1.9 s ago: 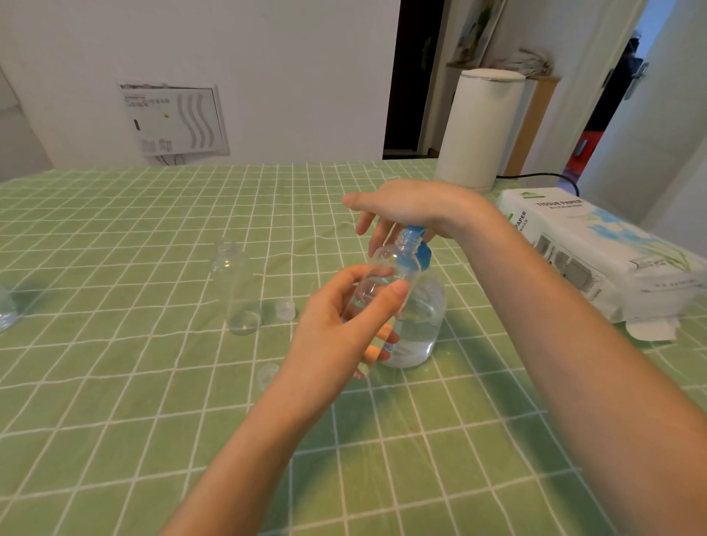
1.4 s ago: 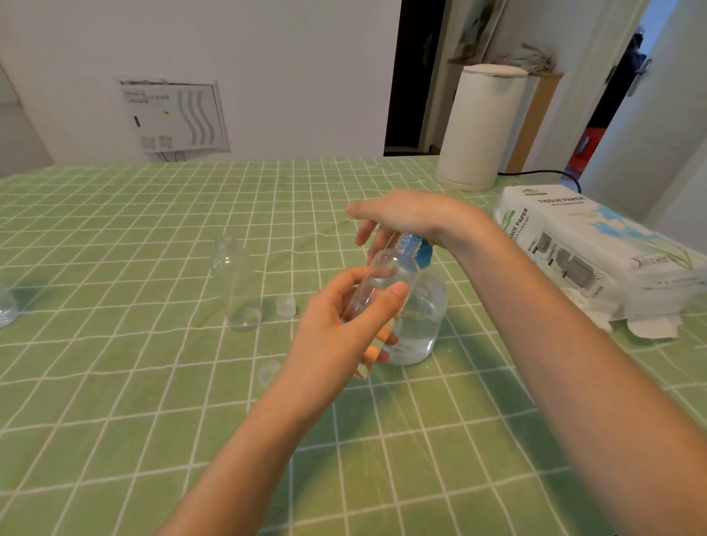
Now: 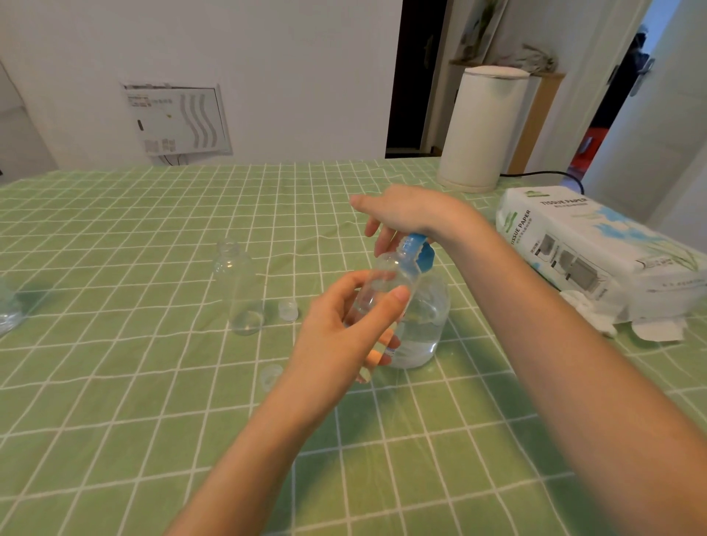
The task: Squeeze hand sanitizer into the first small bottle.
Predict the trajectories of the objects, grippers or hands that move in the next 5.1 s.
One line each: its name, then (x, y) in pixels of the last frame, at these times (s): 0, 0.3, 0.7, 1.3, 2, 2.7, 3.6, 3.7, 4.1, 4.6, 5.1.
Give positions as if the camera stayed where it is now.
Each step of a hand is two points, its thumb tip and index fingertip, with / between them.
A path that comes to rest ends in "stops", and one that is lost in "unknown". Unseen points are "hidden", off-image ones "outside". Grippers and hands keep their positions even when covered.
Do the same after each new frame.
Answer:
right hand: (350, 196)/(364, 238) (352, 195)/(367, 231) (353, 196)/(367, 225) (354, 195)/(368, 216) (353, 204)/(365, 228) (353, 213)/(364, 232) (357, 214)/(362, 229) (358, 207)/(367, 220) (358, 212)/(362, 230) (355, 212)/(362, 226) (361, 214)/(366, 228)

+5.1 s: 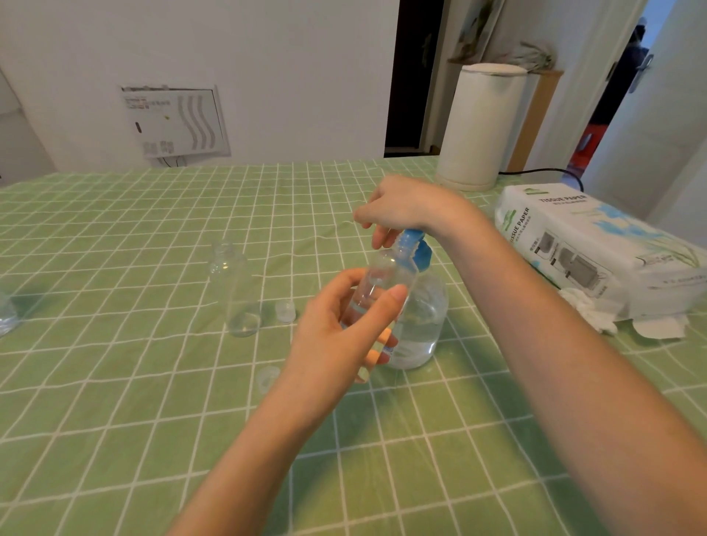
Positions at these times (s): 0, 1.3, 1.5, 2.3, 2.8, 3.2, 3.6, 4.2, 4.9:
left hand: (420, 288)/(407, 278) (409, 288)/(407, 274) (409, 288)/(407, 278) (407, 288)/(406, 280) (406, 284)/(405, 277) (406, 290)/(404, 283) (414, 287)/(406, 278) (407, 295)/(405, 282) (408, 290)/(405, 284)
right hand: (358, 214)/(363, 228) (356, 200)/(362, 212) (356, 213)/(363, 221) (357, 216)/(365, 225) (357, 203)/(364, 213) (356, 218)/(361, 230) (356, 207)/(365, 218) (355, 222)/(361, 235) (356, 223)/(363, 237)

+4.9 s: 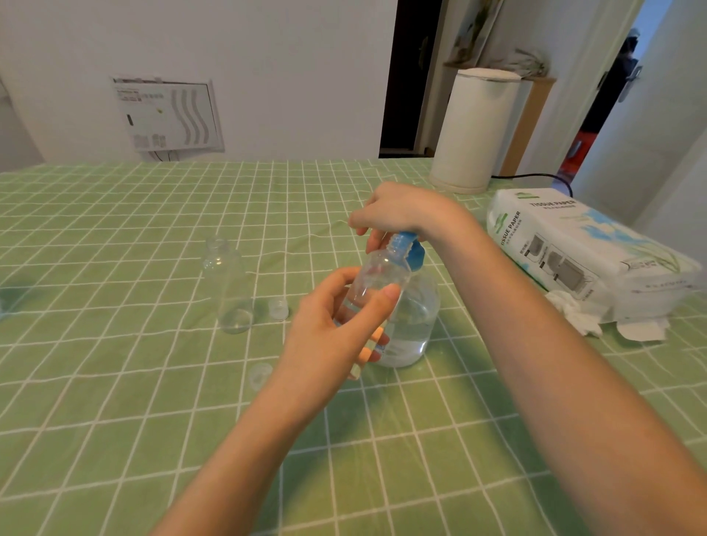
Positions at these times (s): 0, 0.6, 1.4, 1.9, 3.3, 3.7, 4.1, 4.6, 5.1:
right hand: (351, 223)/(357, 236) (348, 209)/(355, 219) (353, 209)/(360, 219) (355, 215)/(360, 224) (357, 201)/(361, 210) (355, 216)/(361, 227) (354, 204)/(359, 214) (354, 217)/(360, 228) (349, 209)/(357, 218)

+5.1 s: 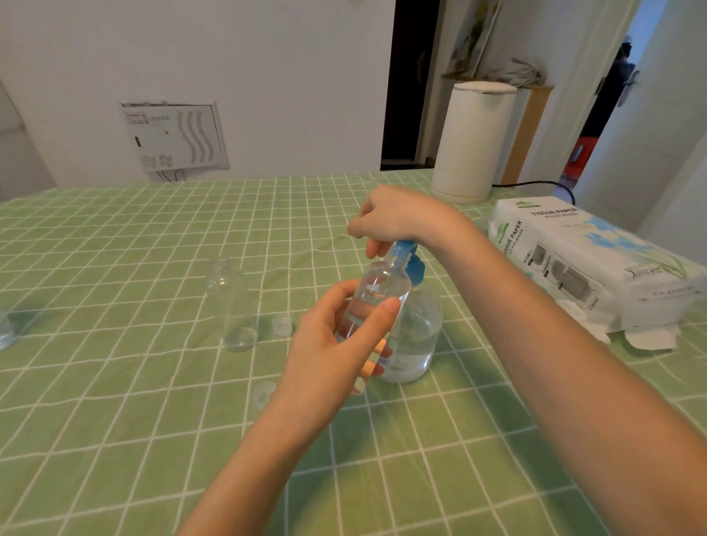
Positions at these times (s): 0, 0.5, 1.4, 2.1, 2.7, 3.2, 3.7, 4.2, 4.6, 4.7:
right hand: (350, 225)/(358, 234) (352, 228)/(360, 236) (357, 221)/(361, 231) (354, 232)/(361, 240) (352, 225)/(359, 234) (354, 226)/(359, 233) (353, 237)/(356, 249) (354, 228)/(360, 235) stops

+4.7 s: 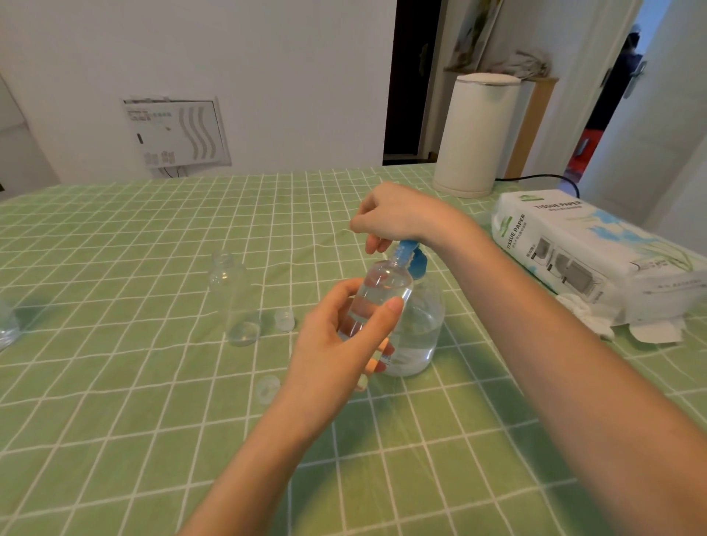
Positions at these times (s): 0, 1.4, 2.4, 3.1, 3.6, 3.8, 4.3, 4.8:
left hand: (404, 302)/(402, 290) (404, 300)/(400, 291) (403, 296)/(402, 285) (404, 300)/(402, 293) (401, 298)/(400, 286) (402, 300)/(399, 291) (407, 301)/(383, 268) (406, 300)/(380, 259)
right hand: (354, 224)/(361, 228) (351, 233)/(357, 241) (353, 224)/(361, 230) (350, 229)/(360, 236) (354, 222)/(364, 226) (356, 233)/(363, 240) (364, 212)/(358, 227) (367, 201)/(357, 215)

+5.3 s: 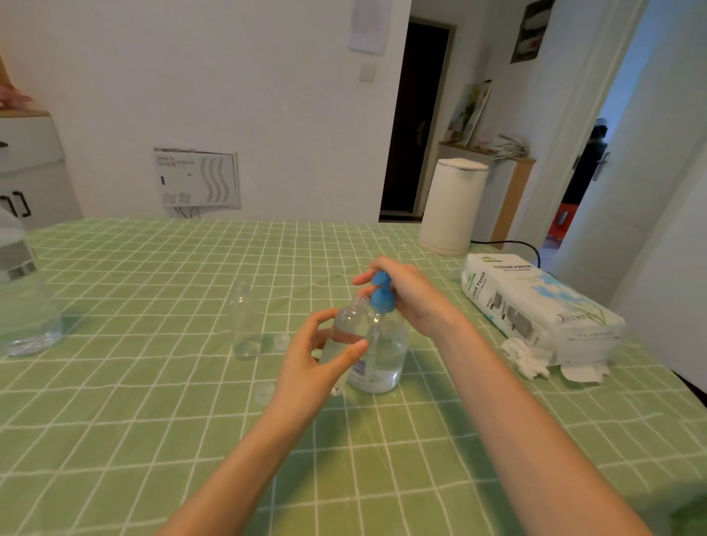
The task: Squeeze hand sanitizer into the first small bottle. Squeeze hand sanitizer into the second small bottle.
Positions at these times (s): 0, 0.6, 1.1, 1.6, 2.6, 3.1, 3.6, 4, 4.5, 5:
small clear plastic bottle: (346, 335) (201, 329) (178, 340) stops
small clear plastic bottle: (245, 320) (245, 320) (245, 320) (245, 320) (244, 315) (260, 293) (356, 331) (358, 315) stops
left hand: (368, 342)/(349, 311) (224, 317)/(195, 291) (197, 334)/(174, 309) (199, 342)/(167, 311) (265, 315)/(220, 309) (285, 291)/(269, 281) (373, 340)/(366, 341) (373, 320)/(373, 319) (368, 310)/(378, 318) (369, 312)/(379, 319)
right hand: (368, 266)/(352, 284) (379, 264)/(358, 292) (381, 264)/(360, 294) (382, 264)/(358, 286) (382, 264)/(359, 288) (381, 265)/(354, 289) (379, 264)/(367, 293) (382, 261)/(361, 303) (355, 244)/(352, 265) (345, 267)/(347, 286)

